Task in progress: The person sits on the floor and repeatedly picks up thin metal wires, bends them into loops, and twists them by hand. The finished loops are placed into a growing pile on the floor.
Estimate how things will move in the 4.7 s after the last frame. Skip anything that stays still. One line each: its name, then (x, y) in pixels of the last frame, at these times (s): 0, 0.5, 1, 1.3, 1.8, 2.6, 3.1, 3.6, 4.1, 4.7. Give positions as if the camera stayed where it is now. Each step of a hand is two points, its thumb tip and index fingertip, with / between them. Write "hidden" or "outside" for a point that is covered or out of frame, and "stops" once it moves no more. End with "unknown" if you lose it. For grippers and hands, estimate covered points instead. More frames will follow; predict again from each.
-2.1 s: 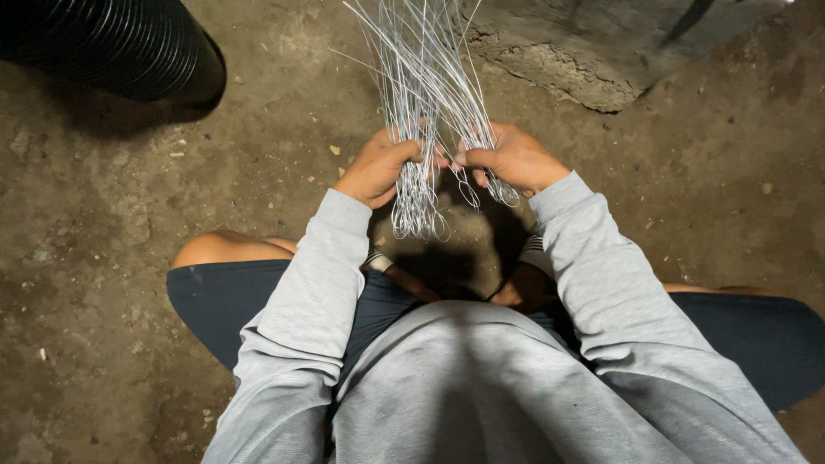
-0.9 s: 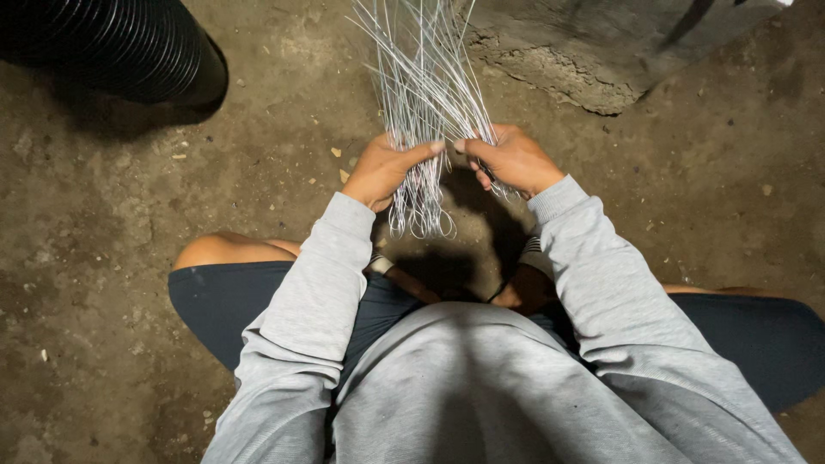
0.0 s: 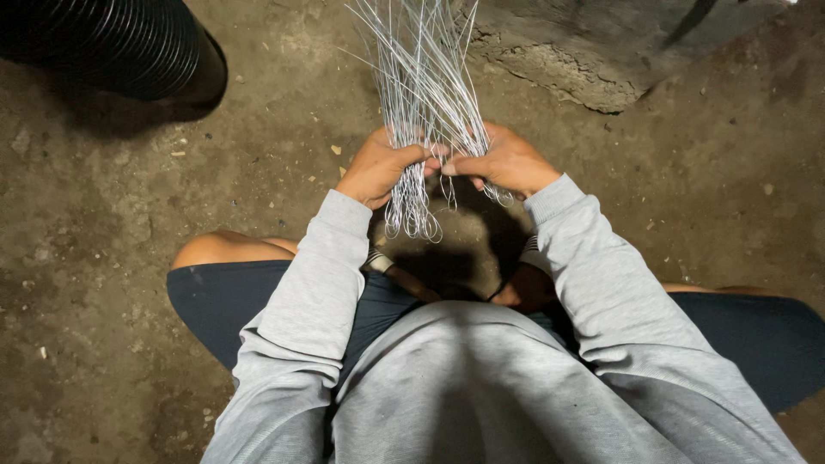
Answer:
right hand: (450, 171)/(452, 155) (453, 170)/(447, 152) (466, 165)/(458, 150) (463, 158)/(454, 153) (460, 143)/(464, 158) (472, 150)/(464, 141) (455, 149)/(457, 150) (453, 152)/(455, 147) (455, 156)/(457, 149) (466, 150)/(456, 151)

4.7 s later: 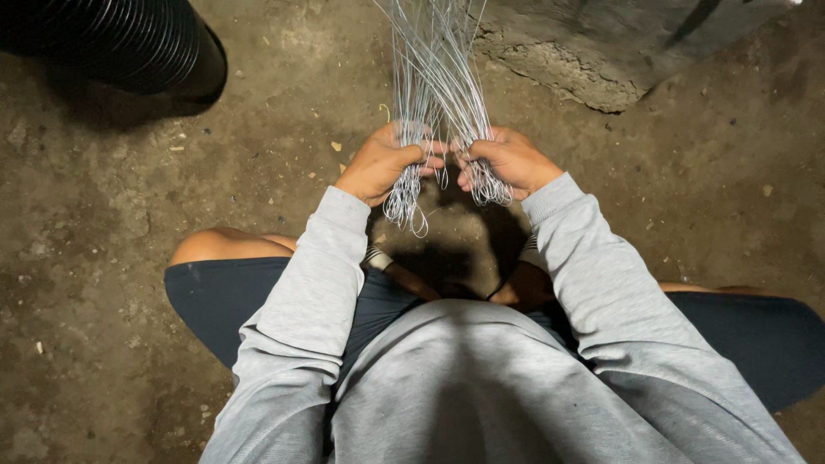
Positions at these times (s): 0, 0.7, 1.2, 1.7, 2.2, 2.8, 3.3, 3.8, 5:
left hand: (425, 148)/(428, 129) (428, 150)/(431, 125) (424, 152)/(434, 130) (427, 159)/(433, 136) (440, 148)/(433, 148) (434, 146)/(434, 141) (440, 150)/(442, 141) (436, 155)/(436, 136) (448, 150)/(447, 136)
right hand: (467, 150)/(457, 150) (443, 157)/(441, 145) (462, 154)/(468, 160) (459, 146)/(466, 154) (455, 161)/(455, 152) (465, 156)/(463, 154) (449, 163)/(453, 156) (456, 157)/(451, 155) (451, 173)/(448, 159)

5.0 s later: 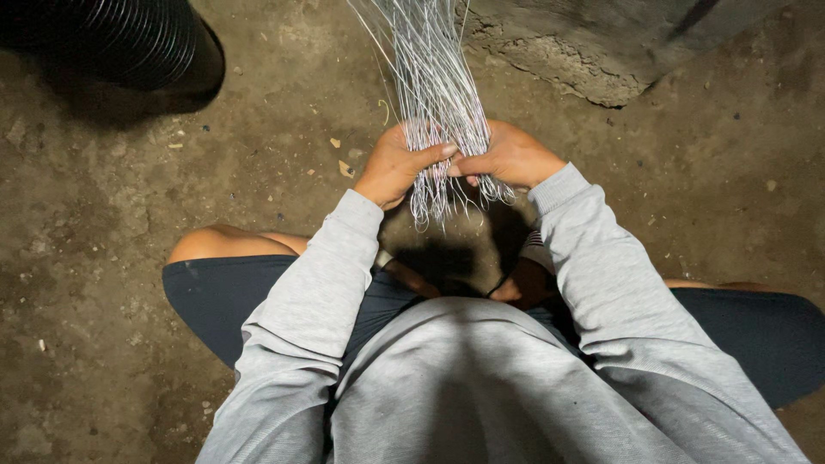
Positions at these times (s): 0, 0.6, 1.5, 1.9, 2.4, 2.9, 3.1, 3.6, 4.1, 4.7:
left hand: (449, 147)/(448, 134) (433, 143)/(438, 127) (430, 145)/(432, 124) (431, 148)/(436, 122) (430, 150)/(434, 127) (437, 150)/(435, 127) (439, 153)/(431, 130) (441, 145)/(435, 128) (430, 145)/(422, 126) (430, 143)/(437, 127)
right hand: (452, 171)/(449, 156) (473, 152)/(463, 149) (455, 169)/(451, 152) (463, 159)/(460, 147) (469, 151)/(460, 142) (457, 142)/(452, 142) (441, 153)/(443, 147) (446, 159)/(443, 148) (436, 146)/(435, 147) (461, 148)/(457, 141)

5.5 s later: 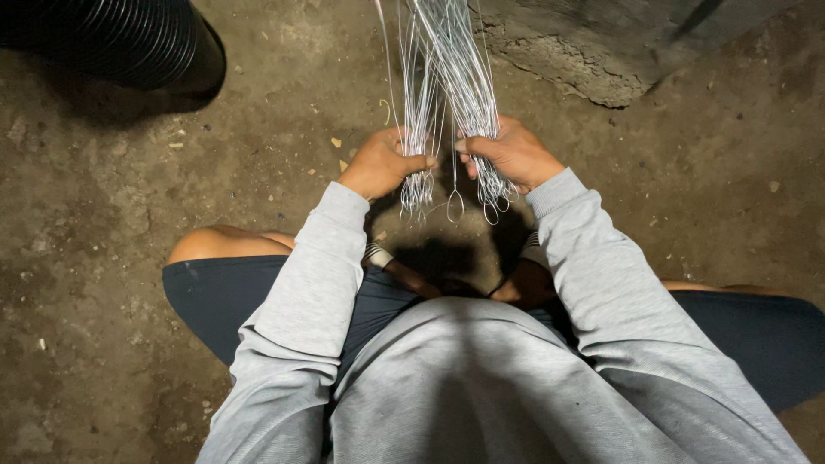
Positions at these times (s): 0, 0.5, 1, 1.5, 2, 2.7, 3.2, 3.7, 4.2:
left hand: (435, 161)/(437, 146) (435, 158)/(437, 141) (436, 158)/(444, 135) (426, 155)/(435, 144) (439, 157)/(443, 146) (423, 143)/(432, 127) (433, 145)/(441, 135) (432, 151)/(438, 129) (431, 158)/(439, 131)
right hand: (462, 146)/(462, 143) (457, 151)/(461, 142) (453, 149)/(456, 130) (460, 150)/(462, 136) (449, 163)/(452, 142) (466, 148)/(468, 142) (449, 153)/(454, 144) (462, 152)/(462, 133) (460, 154)/(458, 144)

